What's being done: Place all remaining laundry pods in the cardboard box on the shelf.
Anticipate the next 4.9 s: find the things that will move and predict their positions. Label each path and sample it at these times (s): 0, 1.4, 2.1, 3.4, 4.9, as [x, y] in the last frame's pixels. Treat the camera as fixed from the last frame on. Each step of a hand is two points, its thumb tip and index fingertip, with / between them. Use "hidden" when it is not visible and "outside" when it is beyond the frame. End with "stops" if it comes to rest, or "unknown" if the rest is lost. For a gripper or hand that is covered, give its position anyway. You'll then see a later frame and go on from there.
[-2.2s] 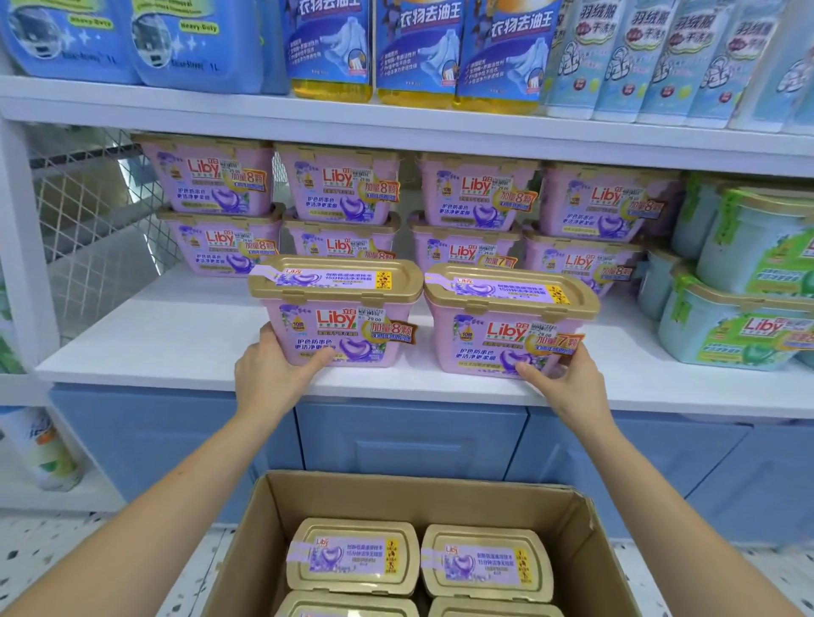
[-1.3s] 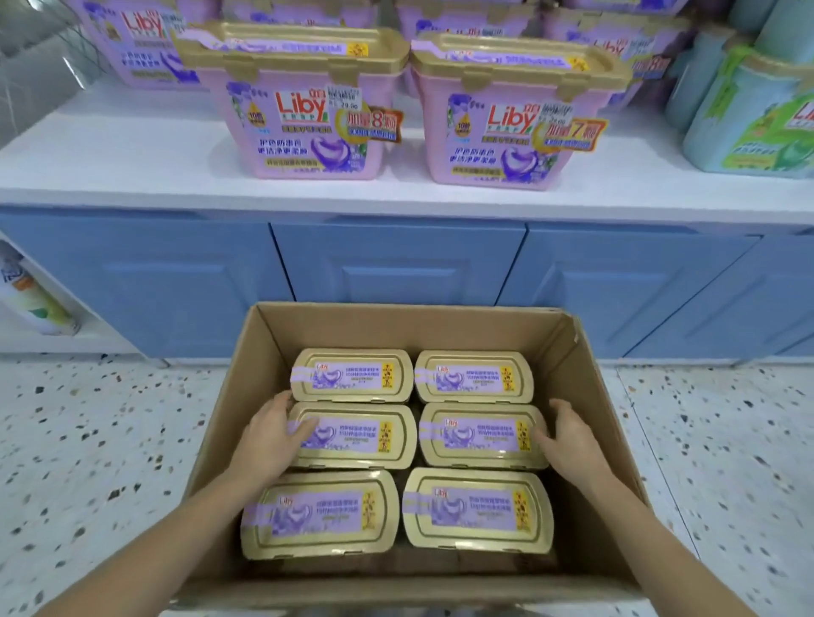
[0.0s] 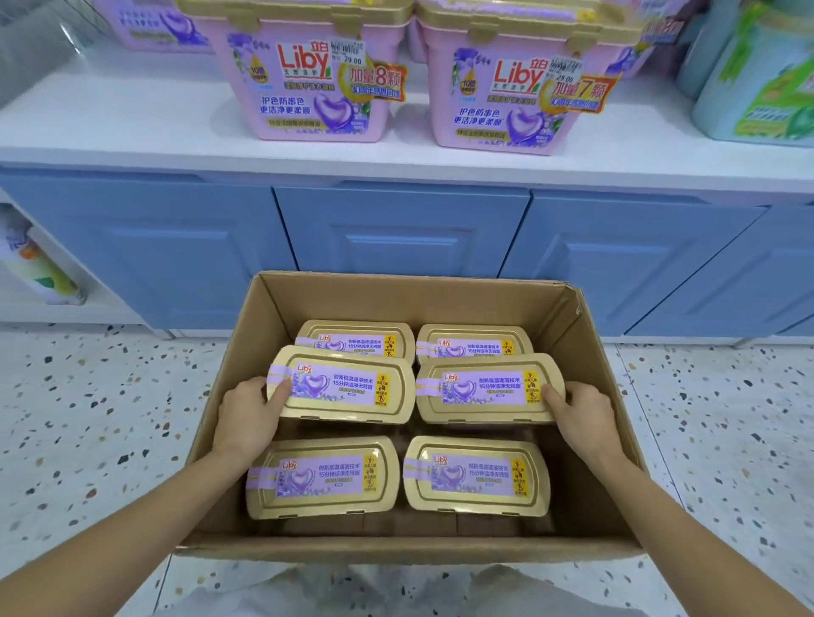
pink laundry pod tub with gold lid: [305, 66] [305, 66] [305, 66] [307, 70] [456, 44]
pink laundry pod tub with gold lid: [519, 79] [519, 79] [519, 79] [516, 88] [627, 58]
pink laundry pod tub with gold lid: [341, 385] outside outside outside outside
pink laundry pod tub with gold lid: [490, 388] outside outside outside outside
left hand: [286, 375]/[283, 396] outside outside [302, 110]/[252, 99] [439, 80]/[397, 72]
right hand: [545, 382]/[548, 398] outside outside [535, 114]/[578, 71] [642, 93]/[661, 82]

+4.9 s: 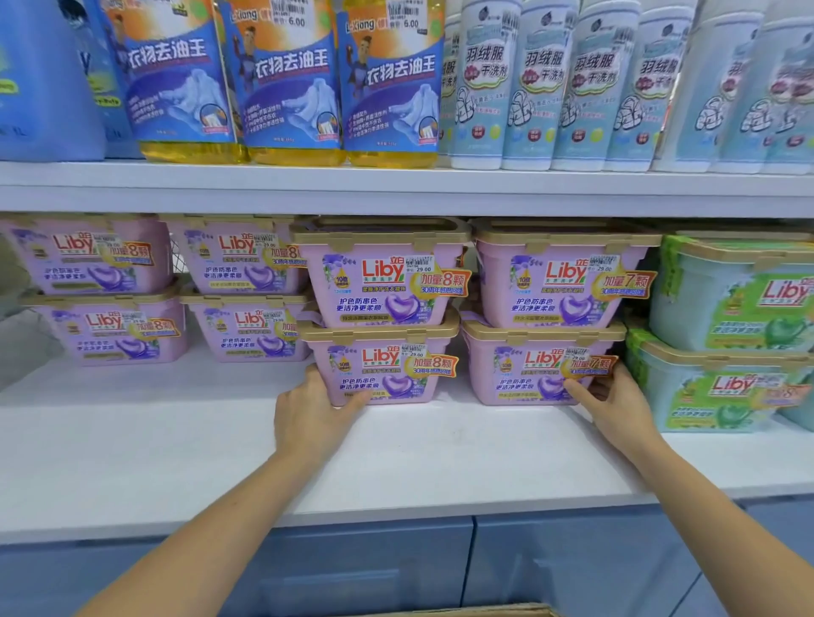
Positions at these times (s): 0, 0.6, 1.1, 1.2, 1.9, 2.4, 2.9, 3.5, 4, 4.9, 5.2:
pink laundry pod tub with gold lid: [379, 363] [380, 344] stops
pink laundry pod tub with gold lid: outside outside outside outside outside outside outside [206, 519] [239, 404] [254, 400] [258, 394]
pink laundry pod tub with gold lid: outside outside outside outside outside outside outside [478, 470] [451, 398] stops
left hand: [368, 388]/[329, 379] [292, 484]/[260, 423] outside outside outside outside outside outside/[12, 613] [85, 404]/[101, 448] [186, 456]/[149, 432] [192, 455]/[158, 428]
right hand: [566, 384]/[581, 370] [552, 480]/[575, 441] outside/[550, 606] outside outside outside outside [576, 460]/[593, 506] [537, 376]/[545, 419] [470, 454]/[511, 417] [469, 458]/[512, 417]

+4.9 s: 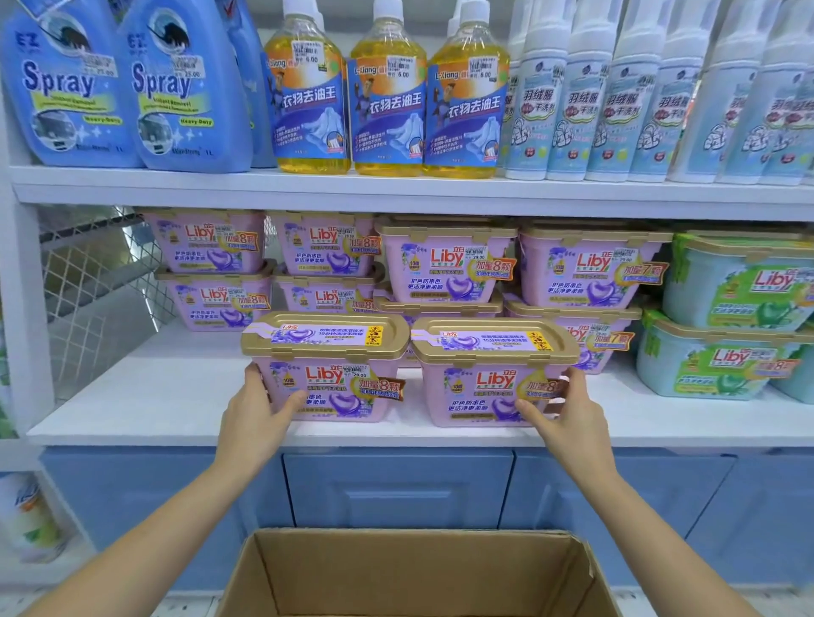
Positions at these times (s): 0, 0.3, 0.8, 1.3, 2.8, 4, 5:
pink laundry pod tub with gold lid: outside outside outside outside outside [269, 497] [323, 277]
pink laundry pod tub with gold lid: outside outside outside outside outside [558, 480] [512, 281]
left hand: [303, 390]/[274, 372] [306, 390]/[277, 371] [277, 530]/[272, 497] outside outside [179, 437]/[160, 477] [258, 236]/[242, 254]
right hand: [514, 399]/[546, 373] [512, 402]/[547, 373] [551, 539]/[573, 490] outside outside [640, 425]/[678, 484] [574, 246]/[590, 265]

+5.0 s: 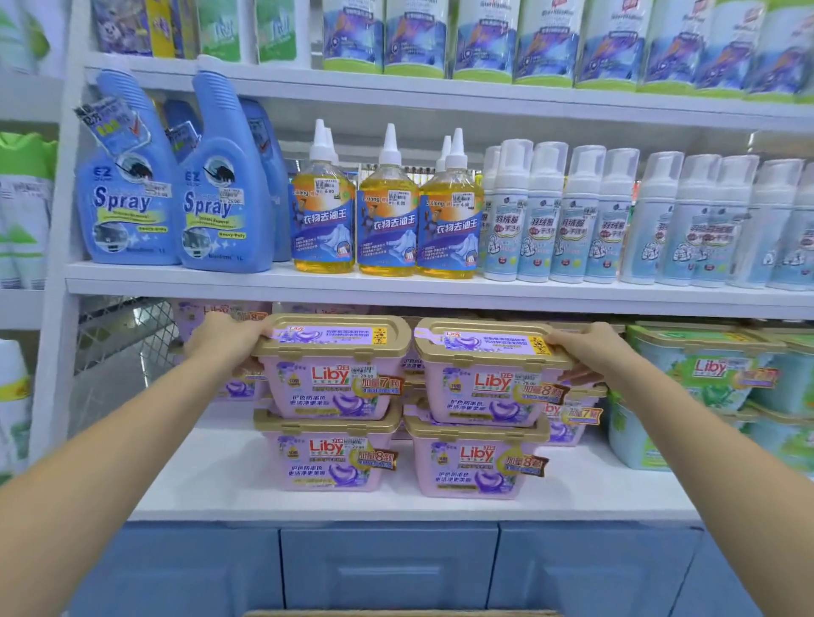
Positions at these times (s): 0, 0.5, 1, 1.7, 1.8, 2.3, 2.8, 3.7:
pink laundry pod tub with gold lid: [328, 449] [328, 449] [328, 449] [326, 449] [326, 450] [298, 449] [177, 434] [188, 400]
pink laundry pod tub with gold lid: [476, 455] [476, 455] [476, 455] [478, 455] [480, 456] [446, 454] [324, 438] [315, 403]
pink laundry pod tub with gold lid: [331, 365] [327, 368] [331, 368] [324, 367] [325, 366] [298, 362] [171, 350] [182, 329]
pink laundry pod tub with gold lid: [490, 370] [488, 370] [487, 373] [494, 374] [494, 374] [462, 373] [336, 357] [323, 335]
left hand: [276, 326]/[259, 341] [273, 327]/[264, 343] [266, 326]/[276, 354] [320, 471]/[283, 432] [319, 475]/[289, 446] [279, 468]/[250, 455] [160, 459]/[131, 436] [177, 419]/[159, 403]
right hand: [541, 339]/[556, 352] [536, 335]/[550, 352] [538, 333]/[544, 353] [487, 473]/[514, 434] [481, 474]/[506, 451] [450, 472]/[474, 459] [330, 456]/[359, 439] [322, 418]/[350, 410]

